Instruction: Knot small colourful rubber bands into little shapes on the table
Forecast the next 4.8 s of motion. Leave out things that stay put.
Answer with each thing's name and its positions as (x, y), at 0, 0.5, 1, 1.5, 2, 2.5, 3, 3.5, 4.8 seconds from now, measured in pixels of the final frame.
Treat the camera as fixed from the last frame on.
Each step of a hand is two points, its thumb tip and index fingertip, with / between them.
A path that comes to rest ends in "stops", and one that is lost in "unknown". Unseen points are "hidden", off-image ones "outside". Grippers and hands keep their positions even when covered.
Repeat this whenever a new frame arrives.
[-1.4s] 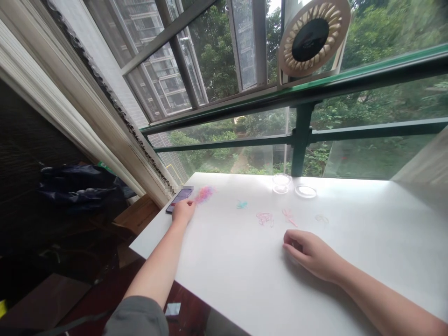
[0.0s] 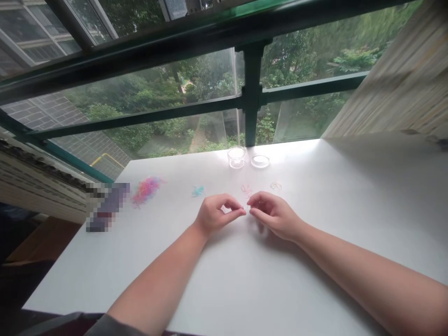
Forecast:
small pink rubber band: (246, 211) (249, 216) (247, 213) (247, 213) (247, 214) (248, 215) (247, 214) (227, 199) hidden
left hand: (245, 213)/(240, 210) (249, 221)/(244, 220) (242, 217)/(245, 217) (243, 215)/(245, 217) (243, 216)/(246, 218) (245, 217)/(246, 216) (244, 214)/(245, 216) (224, 199)/(226, 201) (216, 195)/(222, 192)
right hand: (251, 211)/(250, 208) (252, 215)/(252, 218) (253, 214)/(253, 216) (251, 216)/(251, 217) (250, 219)/(254, 222) stops

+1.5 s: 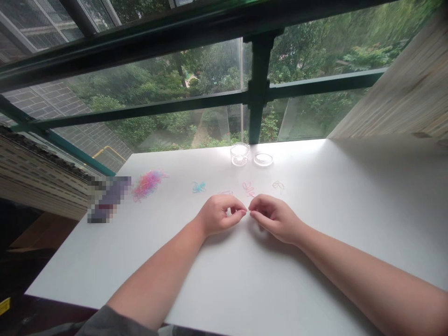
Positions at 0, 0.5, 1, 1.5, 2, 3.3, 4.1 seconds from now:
small pink rubber band: (248, 211) (247, 212) (249, 213) (248, 212) (228, 196) hidden hidden
left hand: (244, 213)/(246, 215) (244, 214)/(247, 216) (246, 215)/(247, 214) (244, 212)/(245, 214) (225, 196)/(227, 198) (217, 192)/(223, 189) (157, 204)/(157, 202)

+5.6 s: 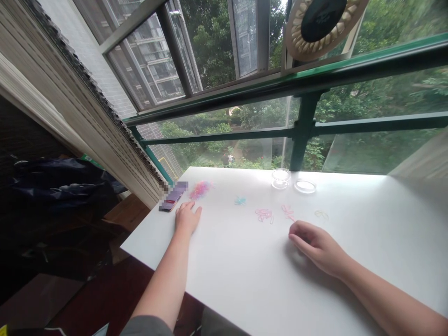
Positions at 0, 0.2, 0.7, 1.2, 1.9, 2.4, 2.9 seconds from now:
small pinkish-purple rubber band: hidden hidden (225, 206) (219, 208) (331, 134) (283, 218) (286, 235)
left hand: (199, 208)/(194, 203) (198, 208)/(195, 203) (224, 205)/(222, 203) (218, 211)/(218, 212) (325, 139)/(329, 141) (280, 217)/(283, 218) (281, 236)/(283, 238)

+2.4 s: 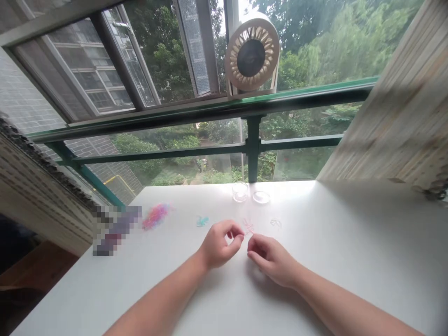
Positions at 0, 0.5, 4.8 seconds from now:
small pinkish-purple rubber band: (244, 236) (248, 254) (268, 266)
left hand: (240, 236)/(243, 237) (243, 257)/(246, 258) (262, 278)/(264, 250)

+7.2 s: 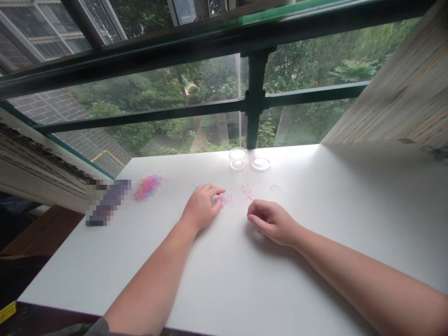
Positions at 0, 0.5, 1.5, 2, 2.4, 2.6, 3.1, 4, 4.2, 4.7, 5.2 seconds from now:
small coral-pink rubber band: hidden hidden (233, 199) (247, 207) (247, 204) (249, 204) (253, 201) stops
left hand: (220, 199)/(226, 193) (232, 196)/(232, 195) (231, 196)/(231, 197) (243, 207)/(244, 208) (240, 206)/(242, 207) (240, 208)/(242, 209) (240, 211)/(242, 207) (242, 217)/(246, 213) (241, 215)/(243, 213) (228, 205)/(234, 201) (203, 193)/(214, 184)
right hand: (252, 219)/(254, 223) (252, 219)/(253, 222) (251, 218)/(252, 220) (250, 212)/(252, 215) (254, 207)/(254, 209) (258, 205)/(255, 208) (260, 202)/(259, 205) (262, 205)/(254, 206) (262, 205)/(253, 203) (263, 207)/(261, 209) (261, 209)/(263, 213)

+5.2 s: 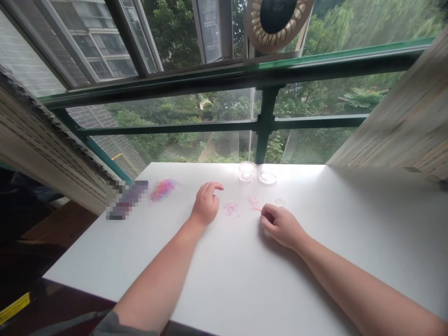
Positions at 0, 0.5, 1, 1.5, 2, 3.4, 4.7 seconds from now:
left hand: (212, 199)/(223, 191) (155, 198)/(153, 190) (163, 205)/(163, 200) (174, 203)/(169, 196) (169, 200)/(168, 195) (253, 215)/(253, 214) (253, 217)/(253, 215)
right hand: (265, 219)/(267, 223) (262, 218)/(265, 223) (261, 218)/(265, 223) (261, 218)/(265, 223) (262, 218)/(264, 222) (261, 217)/(260, 214) (262, 219)/(262, 220)

